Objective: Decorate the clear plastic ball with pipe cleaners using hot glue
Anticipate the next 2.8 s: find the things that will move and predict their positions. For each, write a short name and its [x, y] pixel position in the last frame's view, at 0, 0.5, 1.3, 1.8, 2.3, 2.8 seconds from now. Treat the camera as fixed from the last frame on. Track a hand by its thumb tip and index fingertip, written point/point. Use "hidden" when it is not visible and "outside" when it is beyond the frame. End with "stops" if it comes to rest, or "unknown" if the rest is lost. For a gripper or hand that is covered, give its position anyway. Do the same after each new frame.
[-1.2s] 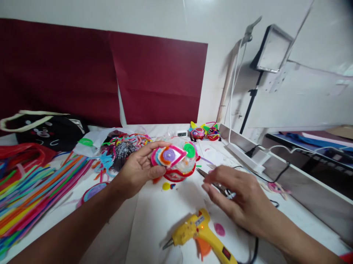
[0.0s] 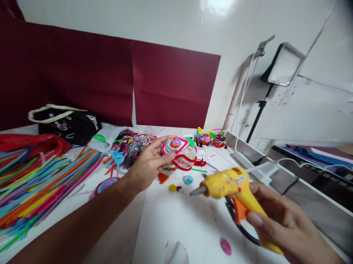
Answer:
clear plastic ball decorated with pipe cleaners: [180, 152] [182, 155] [183, 156] [185, 158] [189, 161] [191, 163]
yellow hot glue gun: [234, 186] [242, 174] [242, 192] [250, 185] [256, 183] [262, 191]
left hand: [177, 153]/[175, 138] [181, 157]/[179, 142] [183, 159]/[180, 141] [183, 162]/[181, 140] [184, 164]/[184, 144] [183, 166]/[184, 148]
right hand: [244, 213]/[236, 203] [230, 193]/[227, 181] [235, 211]/[228, 205] [236, 203]/[232, 193] [238, 203]/[235, 188] [241, 208]/[238, 191]

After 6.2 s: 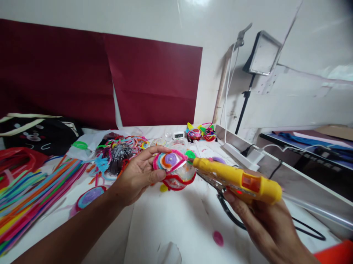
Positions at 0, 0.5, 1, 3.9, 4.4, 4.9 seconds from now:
yellow hot glue gun: [240, 182] [241, 184] [241, 186] [225, 199] [227, 200] [228, 201]
left hand: [167, 173]/[168, 153] [168, 172]/[168, 153] [168, 173]/[168, 153] [177, 176]/[178, 156] stops

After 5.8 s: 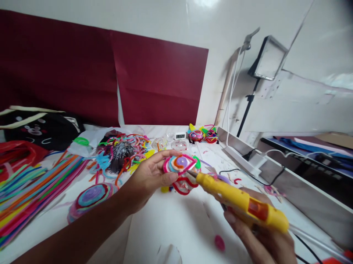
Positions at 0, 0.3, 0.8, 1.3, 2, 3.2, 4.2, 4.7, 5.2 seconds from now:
clear plastic ball decorated with pipe cleaners: [182, 171] [182, 172] [184, 174] [184, 173] [183, 175] [179, 168] [186, 176] stops
yellow hot glue gun: [242, 193] [244, 189] [243, 185] [248, 184] [243, 186] [228, 206] [242, 182] stops
left hand: [181, 175]/[180, 155] [182, 175]/[181, 155] [183, 178]/[183, 158] [182, 176]/[181, 157] [186, 181]/[186, 162] [180, 173]/[177, 154] [184, 181]/[183, 160] stops

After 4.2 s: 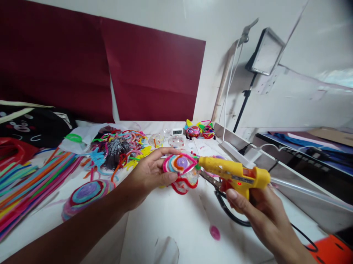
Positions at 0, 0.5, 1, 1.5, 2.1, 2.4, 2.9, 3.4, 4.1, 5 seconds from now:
clear plastic ball decorated with pipe cleaners: [182, 170] [182, 170] [183, 172] [181, 171] [181, 170] [180, 167] [178, 164] [178, 164] [178, 165] [181, 168]
yellow hot glue gun: [237, 175] [238, 175] [238, 174] [244, 178] [240, 176] [240, 179] [213, 203] [198, 215] [187, 213] [187, 215]
left hand: [180, 175]/[179, 154] [180, 175]/[179, 154] [180, 176]/[180, 155] [180, 174]/[179, 154] [180, 174]/[179, 154] [179, 171]/[177, 152] [177, 168]/[173, 149] [179, 171]/[176, 148] [179, 171]/[177, 149] [184, 174]/[182, 155]
right hand: [228, 192]/[226, 183] [229, 192]/[230, 188] [229, 193]/[228, 189] [236, 194]/[232, 183] [234, 193]/[235, 199] [234, 196]/[235, 202] [215, 220]/[216, 217] [200, 230]/[202, 221] [188, 224]/[200, 219] [203, 178]/[193, 166]

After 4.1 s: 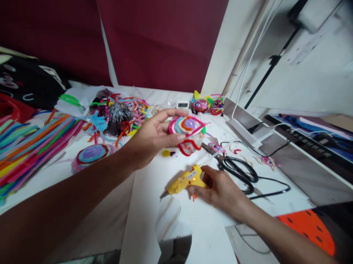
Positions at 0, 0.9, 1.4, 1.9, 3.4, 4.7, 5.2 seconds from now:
clear plastic ball decorated with pipe cleaners: [188, 133] [191, 137] [189, 139] [188, 141] [180, 144] [178, 148] [179, 150]
left hand: [189, 138]/[187, 116] [194, 142]/[192, 122] [191, 144]/[189, 125] [190, 146]/[186, 129] [187, 145]/[182, 132] [184, 150]/[179, 139] [185, 152]/[179, 141]
right hand: [190, 188]/[200, 185] [213, 149]/[206, 134] [208, 150]/[200, 136] [196, 143]/[192, 143] [187, 144]/[187, 146] [188, 151]/[186, 153] [187, 154]/[186, 154]

